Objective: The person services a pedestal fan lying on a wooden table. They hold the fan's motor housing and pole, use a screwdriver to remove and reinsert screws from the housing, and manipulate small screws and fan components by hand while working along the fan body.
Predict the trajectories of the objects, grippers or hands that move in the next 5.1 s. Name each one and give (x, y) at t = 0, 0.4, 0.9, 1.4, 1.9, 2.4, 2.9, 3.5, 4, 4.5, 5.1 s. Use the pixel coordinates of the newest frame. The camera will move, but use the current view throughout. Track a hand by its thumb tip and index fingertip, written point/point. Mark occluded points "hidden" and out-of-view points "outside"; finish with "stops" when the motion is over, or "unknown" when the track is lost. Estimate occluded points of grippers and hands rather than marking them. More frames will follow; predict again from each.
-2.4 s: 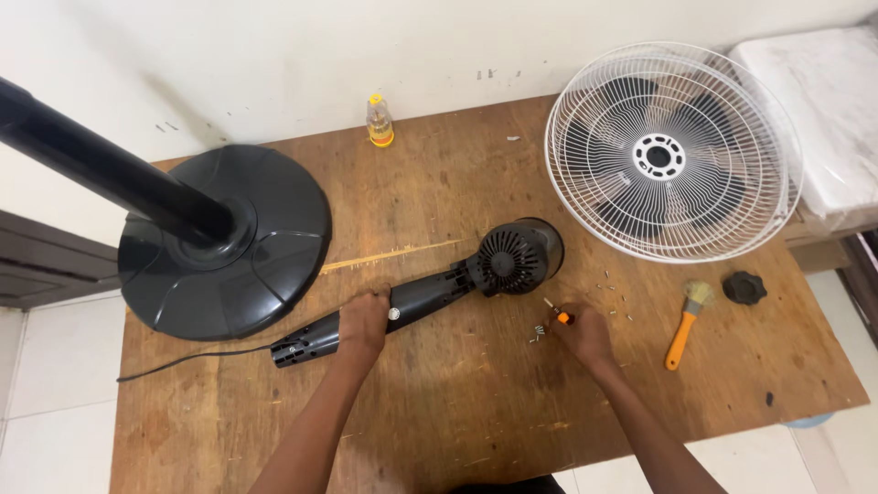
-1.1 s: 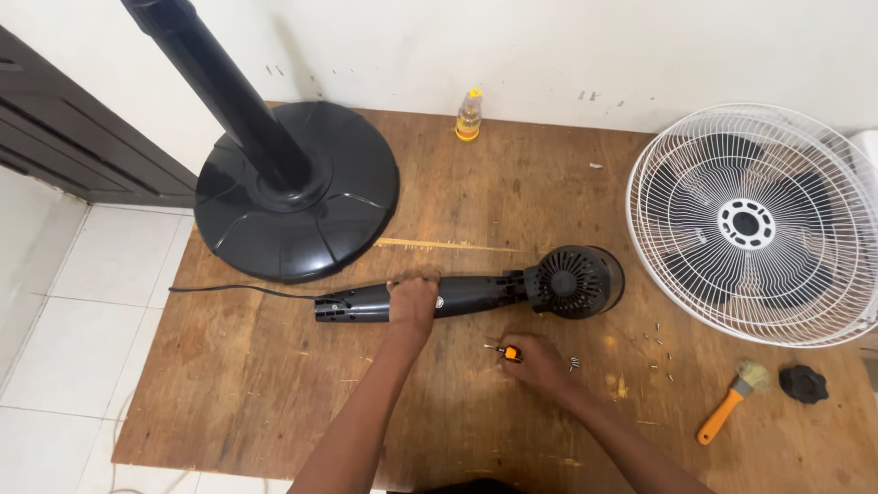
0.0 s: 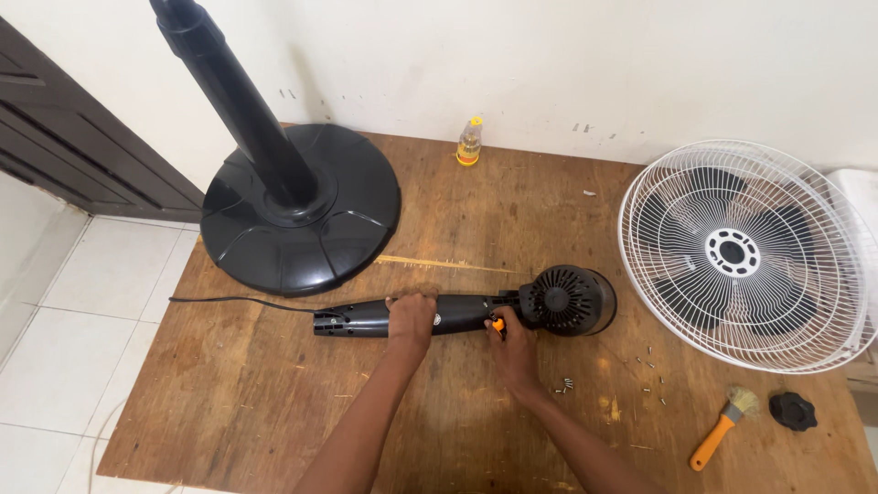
stubby orange and black screwdriver: (497, 325) (497, 350) (506, 310) (495, 315) (485, 312) stops
left hand: (418, 316)/(427, 297) (418, 316)/(427, 295) (416, 320)/(427, 295) (417, 315)/(426, 297) (415, 317)/(427, 292) (415, 311)/(425, 295) (413, 314)/(424, 293) (412, 313)/(423, 294) (412, 316)/(423, 293) (415, 338)/(432, 278) (425, 341)/(433, 282)
right hand: (487, 323)/(494, 319) (497, 358)/(495, 337) (511, 312)/(506, 302) (502, 318)/(499, 313) (488, 321)/(499, 320) (484, 315)/(492, 303) (488, 315)/(498, 303) (492, 316)/(485, 295) (491, 312)/(486, 295) (492, 309)/(488, 295) (489, 316)/(492, 302)

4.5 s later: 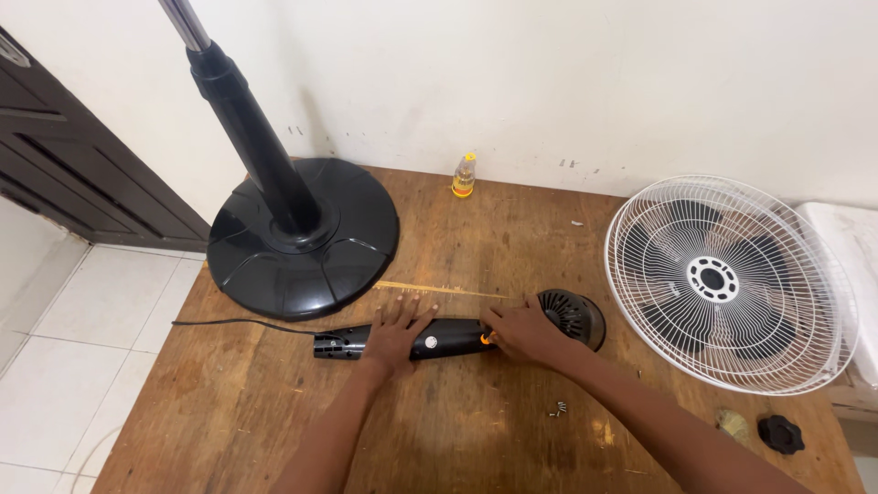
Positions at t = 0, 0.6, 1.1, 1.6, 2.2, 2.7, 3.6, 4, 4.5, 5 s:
right hand: (492, 336)/(488, 322) (489, 343)/(492, 329) (485, 345)/(491, 333) (489, 343)/(504, 341) (490, 334)/(506, 329) (491, 338)/(501, 325) (489, 338)/(502, 327) (491, 340)/(513, 331) (481, 343)/(490, 327) (488, 342)/(491, 331)

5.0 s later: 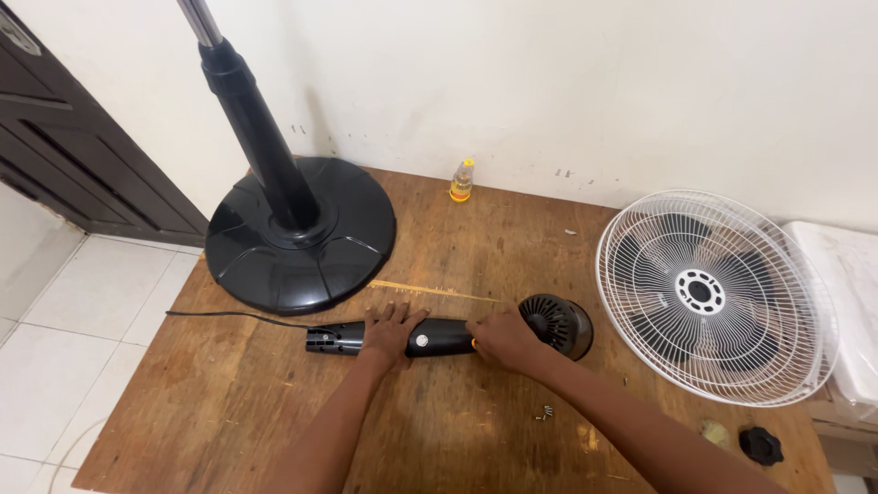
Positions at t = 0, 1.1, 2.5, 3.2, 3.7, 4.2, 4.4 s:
black fan motor housing with neck: (451, 336) (452, 337) (458, 344) (475, 353) stops
stubby orange and black screwdriver: (475, 342) hidden hidden (519, 374) (598, 428) (598, 419) (656, 423)
left hand: (406, 363)/(424, 308) (406, 366)/(425, 311) (417, 372)/(432, 315) (425, 382)/(447, 322) (421, 382)/(439, 323) (417, 383)/(441, 319) (419, 379)/(423, 323)
right hand: (478, 347)/(482, 336) (478, 345)/(484, 343) (497, 352)/(488, 340) (531, 383)/(532, 383) (583, 430)/(585, 427) (578, 415)/(577, 415) (635, 401)/(636, 405)

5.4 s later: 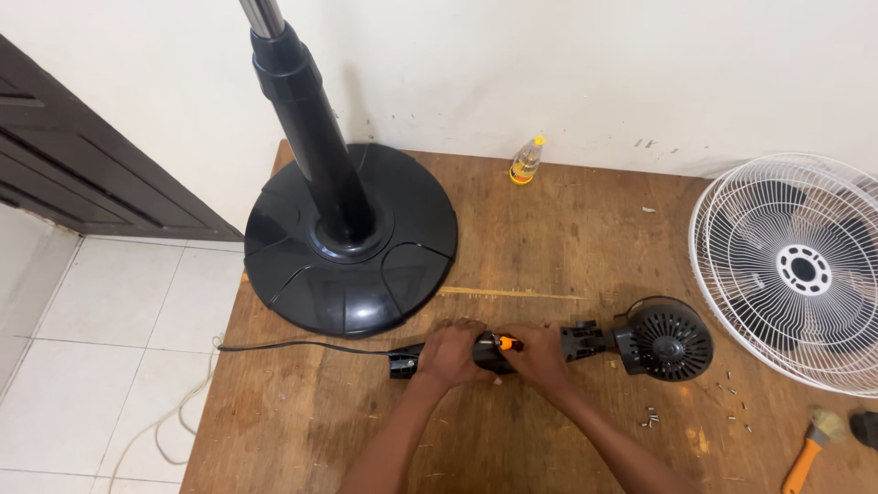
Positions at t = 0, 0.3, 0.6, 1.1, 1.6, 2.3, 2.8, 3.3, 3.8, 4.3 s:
stubby orange and black screwdriver: (506, 343) (529, 324) (502, 327) (501, 320) (512, 301) (511, 327) (514, 323) (510, 322) (515, 332) (511, 332)
left hand: (495, 386)/(482, 330) (494, 385)/(479, 330) (493, 381)/(482, 329) (493, 380)/(478, 325) (493, 379)/(479, 323) (498, 373)/(483, 317) (500, 371)/(484, 313) (489, 366)/(483, 310) (485, 369)/(487, 320) (486, 368)/(484, 320)
right hand: (502, 344)/(500, 331) (517, 328)/(518, 326) (500, 335)/(497, 324) (496, 330)/(502, 324) (506, 316)/(511, 306) (517, 336)/(519, 327) (520, 329)/(524, 324) (508, 319)/(523, 316) (517, 336)/(527, 329) (509, 336)/(522, 330)

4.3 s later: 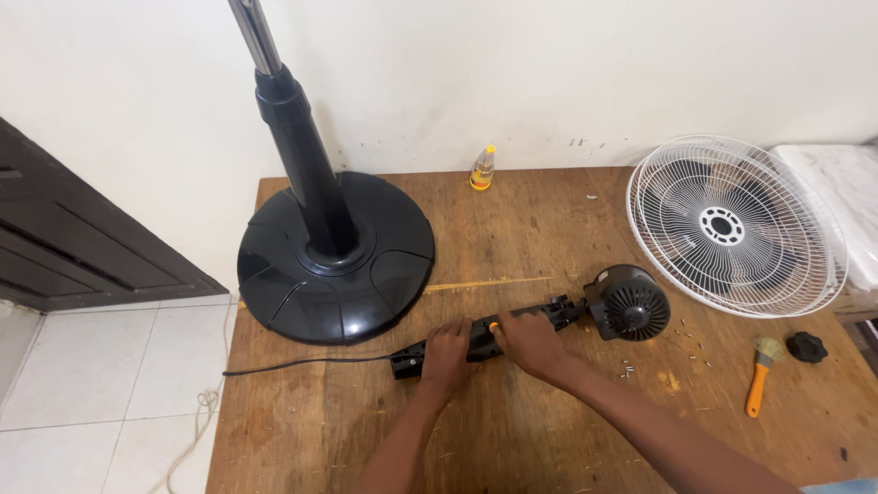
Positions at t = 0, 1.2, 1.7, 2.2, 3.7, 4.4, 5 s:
right hand: (494, 332)/(505, 324) (494, 335)/(508, 324) (498, 332)/(509, 326) (496, 334)/(506, 326) (492, 336)/(502, 326) (505, 342)/(493, 321) (501, 351)/(495, 336)

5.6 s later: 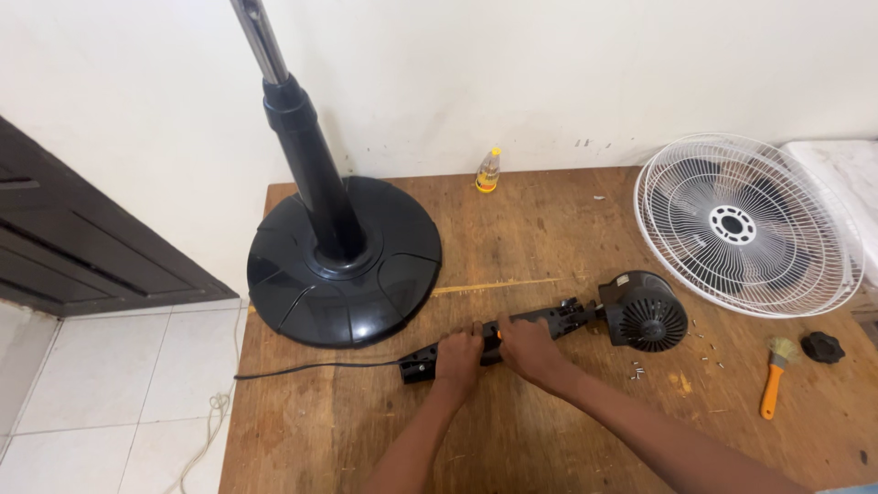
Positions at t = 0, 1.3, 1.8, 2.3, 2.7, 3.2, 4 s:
black fan motor housing with neck: (542, 328) (512, 328) (495, 330) (500, 331) (526, 330) (545, 335) (536, 329)
stubby orange and black screwdriver: (501, 333) (640, 382) (623, 360) (564, 371) (509, 344) (526, 345) (513, 345)
left hand: (476, 369)/(474, 327) (456, 354)/(453, 334) (447, 367)/(440, 331) (451, 368)/(446, 330) (472, 373)/(465, 333) (478, 370)/(476, 339) (481, 370)/(472, 327)
right hand: (504, 343)/(505, 326) (637, 387)/(635, 379) (609, 369)/(608, 365) (551, 380)/(559, 378) (495, 352)/(499, 349) (513, 354)/(524, 354) (518, 350)/(508, 342)

